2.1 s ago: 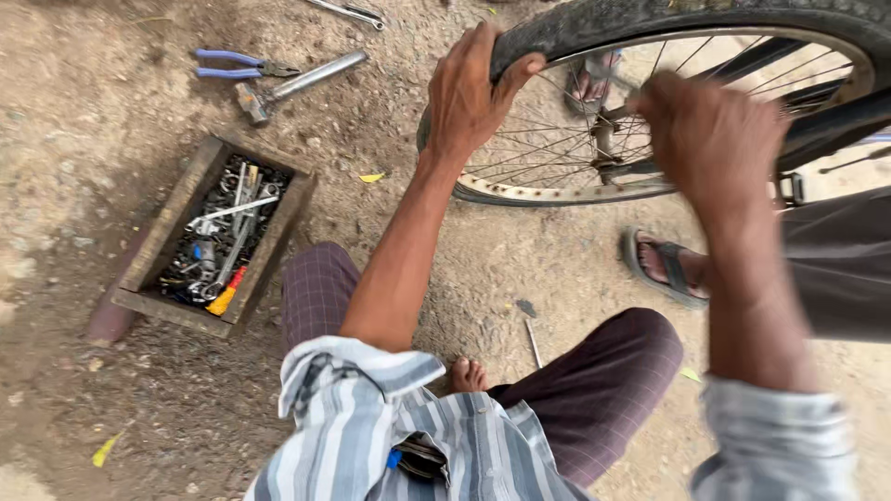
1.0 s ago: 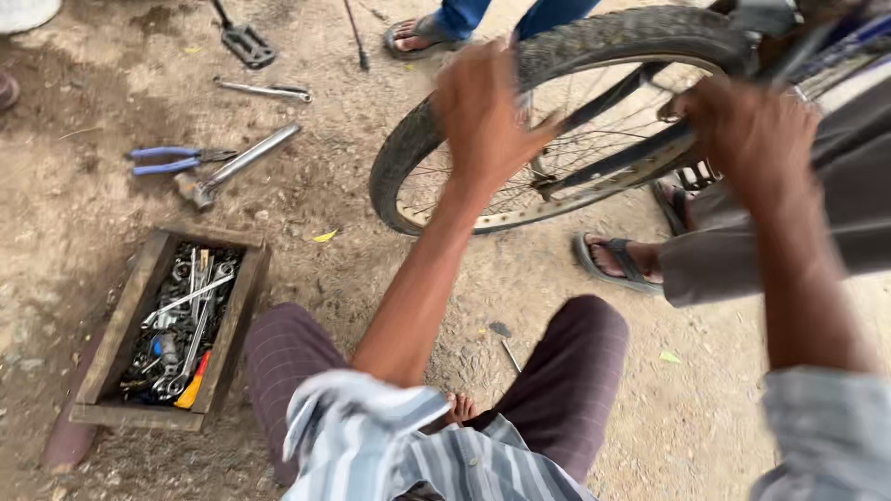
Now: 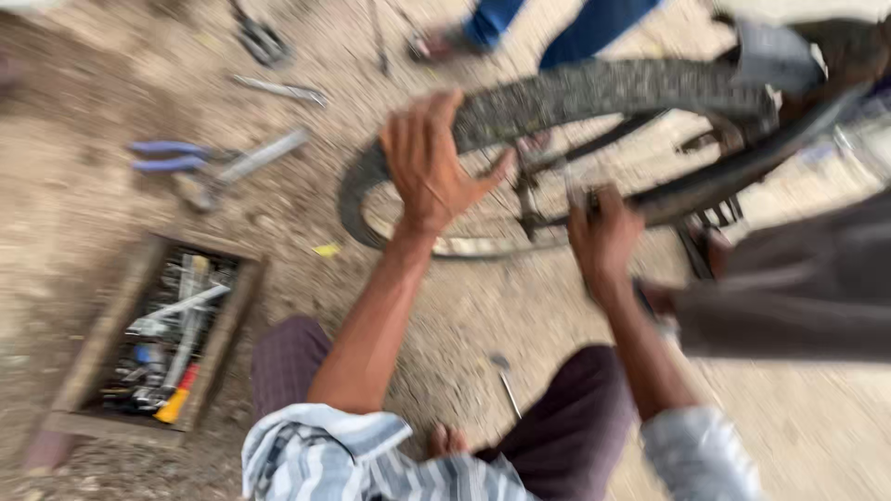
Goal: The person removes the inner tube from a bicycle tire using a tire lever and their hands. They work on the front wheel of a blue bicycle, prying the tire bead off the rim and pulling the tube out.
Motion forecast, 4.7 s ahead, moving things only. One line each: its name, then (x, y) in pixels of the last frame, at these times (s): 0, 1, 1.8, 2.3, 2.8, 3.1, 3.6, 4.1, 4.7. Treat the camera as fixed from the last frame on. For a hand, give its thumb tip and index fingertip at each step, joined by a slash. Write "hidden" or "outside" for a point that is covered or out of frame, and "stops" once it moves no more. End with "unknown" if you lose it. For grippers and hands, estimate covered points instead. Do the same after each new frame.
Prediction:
bicycle front wheel with black tire: (557, 156) (540, 203) (536, 177) (542, 176) (517, 166) (543, 173) (576, 186) (546, 155) (544, 183)
flat metal tire lever: (578, 192) (634, 217) (608, 212) (573, 211) (532, 210) (503, 209) (683, 118) (626, 186) (585, 233)
left hand: (513, 152)/(455, 93) (348, 126)/(306, 105) (425, 133)/(402, 120) (438, 146)/(407, 109) (444, 146)/(406, 98) (434, 145)/(398, 113) (631, 123)/(571, 72) (560, 123)/(507, 57) (511, 153)/(466, 79)
right hand: (602, 191)/(604, 205) (641, 215)/(626, 214) (611, 200)/(637, 201) (577, 115)/(602, 131) unknown

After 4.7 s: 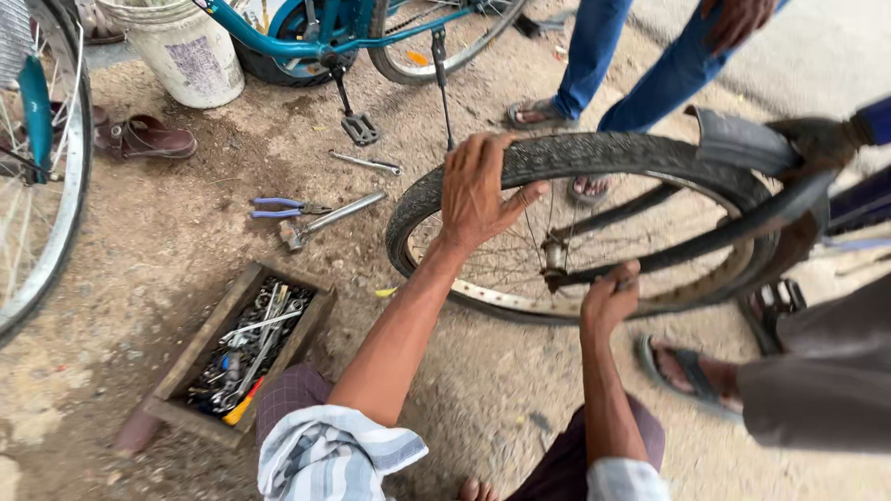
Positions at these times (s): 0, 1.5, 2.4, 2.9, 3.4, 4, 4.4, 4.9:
bicycle front wheel with black tire: (578, 230) (566, 225) (558, 198) (554, 222) (551, 218) (565, 222) (586, 227) (540, 193)
flat metal tire lever: (624, 285) (581, 286) (594, 162) hidden hidden (663, 205) (708, 182) (665, 222)
left hand: (542, 192)/(509, 140) (419, 223)/(410, 220) (477, 191)/(452, 165) (463, 198)/(452, 185) (465, 195)/(456, 190) (578, 182)/(540, 132) (643, 170)/(614, 113) (533, 154)/(513, 117)
right hand: (635, 263)/(614, 279) (585, 278)/(598, 284) (570, 176)/(583, 187) (569, 181)/(592, 168) (557, 158)/(581, 174) (684, 233)/(701, 244) (729, 193)/(751, 186) (613, 174)/(637, 177)

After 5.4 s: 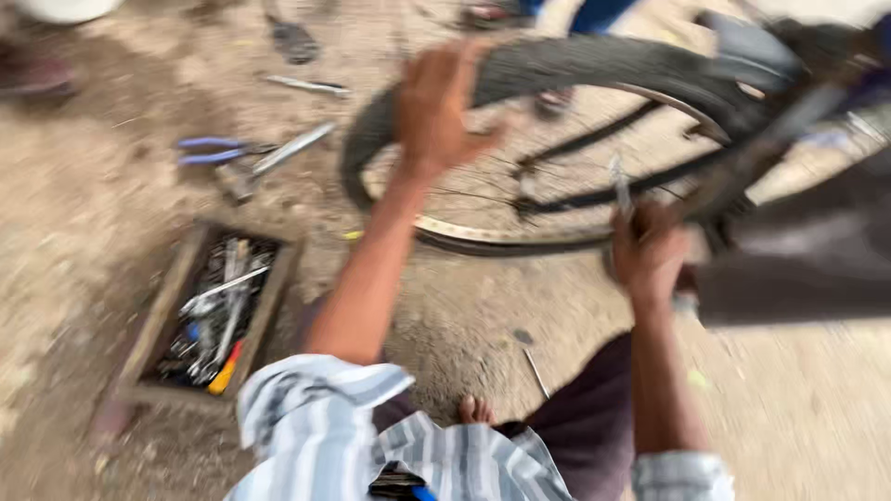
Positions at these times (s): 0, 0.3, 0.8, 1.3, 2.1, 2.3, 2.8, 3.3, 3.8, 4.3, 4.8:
bicycle front wheel with black tire: (550, 150) (555, 166) (556, 171) (535, 145) (543, 139) (548, 142) (548, 133) (546, 138) (518, 139) (521, 153) (498, 165)
flat metal tire lever: (621, 188) (747, 176) (729, 143) (639, 108) (639, 241) (686, 220) (568, 262) (484, 293) (422, 316) stops
left hand: (516, 121)/(479, 47) (535, 99)/(496, 38) (670, 112)/(620, 38) (581, 61)/(515, 38) (536, 103)/(515, 16) (541, 97)/(525, 16) (558, 89)/(536, 8) (561, 68)/(538, 8) (582, 68)/(559, 3) (335, 122)/(281, 105) (355, 206)/(342, 228)
right hand: (621, 207)/(627, 213) (765, 187)/(773, 175) (760, 161)/(757, 140) (687, 102)/(681, 107) (634, 253)/(645, 247) (698, 240)/(690, 245) (672, 182)/(664, 181) (516, 297)/(508, 294) (463, 317)/(463, 299) (437, 294)/(429, 269) (414, 242)/(408, 221)

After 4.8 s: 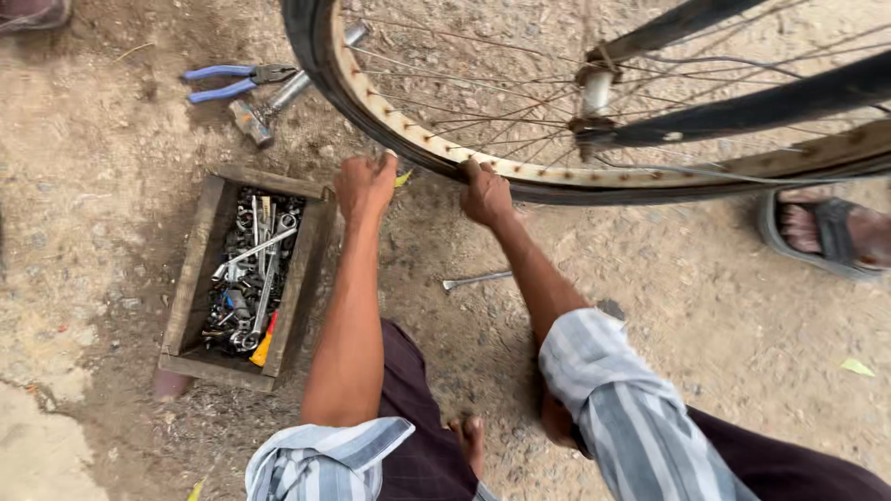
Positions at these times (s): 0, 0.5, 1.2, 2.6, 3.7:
bicycle front wheel with black tire: (596, 77) (627, 89) (634, 77) (692, 65) (842, 73)
black rubber inner tube: hidden hidden hidden (472, 180) (531, 177)
left hand: (394, 151)/(380, 180) (428, 157)/(415, 171) (423, 169)/(416, 175) (439, 161)/(429, 172) (532, 49)/(467, 4)
right hand: (474, 190)/(466, 162) (473, 215)/(465, 181) (465, 213)/(473, 176) (486, 187)/(485, 184) (507, 263)/(531, 253)

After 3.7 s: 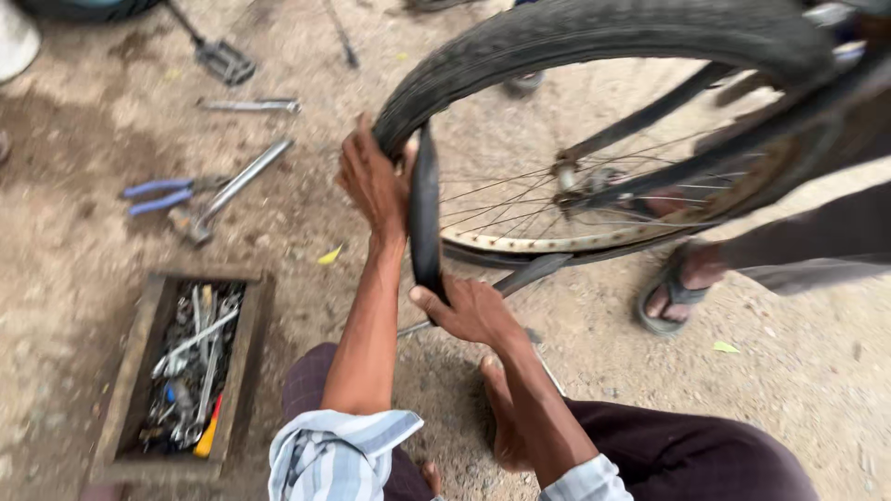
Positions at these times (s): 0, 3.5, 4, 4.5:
bicycle front wheel with black tire: (592, 139) hidden hidden (548, 134)
black rubber inner tube: (426, 230) (539, 196) (541, 179) (549, 177)
right hand: (418, 295)/(440, 289) (619, 170)/(673, 169) (616, 158)/(665, 160) (566, 208)/(596, 212)

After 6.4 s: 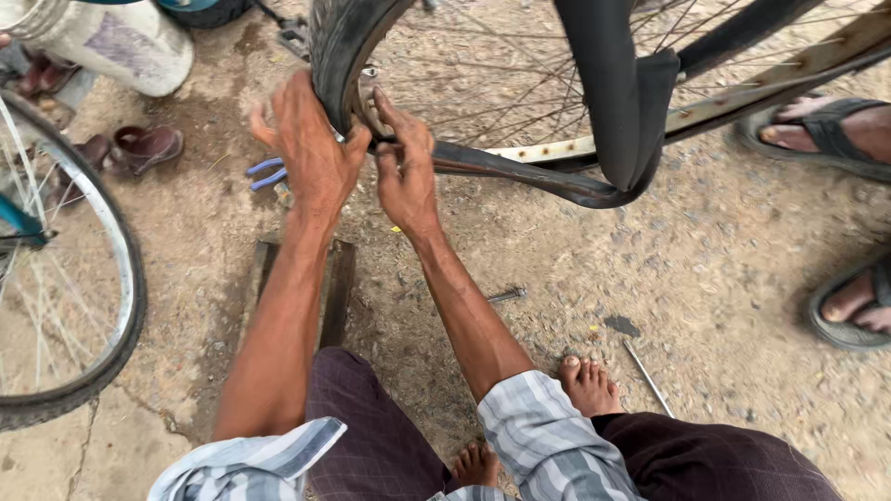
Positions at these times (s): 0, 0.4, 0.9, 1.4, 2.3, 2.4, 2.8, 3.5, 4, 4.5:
bicycle front wheel with black tire: (578, 49) (549, 62) (499, 95) (493, 101) (480, 94) (480, 88) (484, 80) (484, 90) (476, 114) (460, 121)
flat metal tire lever: (501, 295) (501, 295) (492, 302) (363, 171) (341, 149) (352, 158) (393, 147) (339, 209) (354, 213) (345, 209)
black rubber inner tube: (571, 185) (545, 180) (545, 180) (545, 180) (545, 180) (545, 180) (545, 180) (545, 180) (521, 183) (510, 187)
left hand: (372, 123)/(311, 74) (341, 149)/(278, 120) (343, 178)/(291, 159) (346, 179)/(292, 158) (343, 176)/(290, 154) (341, 177)/(286, 154) (337, 185)/(284, 164) (333, 179)/(282, 161) (327, 172)/(260, 161) (291, 146)/(276, 154)
right hand: (387, 150)/(378, 101) (381, 199)/(372, 148) (514, 299)/(517, 290) (396, 193)/(390, 165) (385, 165)/(385, 155) (368, 166)/(365, 140) (384, 164)/(387, 146) (354, 232)/(356, 209) (360, 219)/(346, 191) (365, 229)/(347, 202)

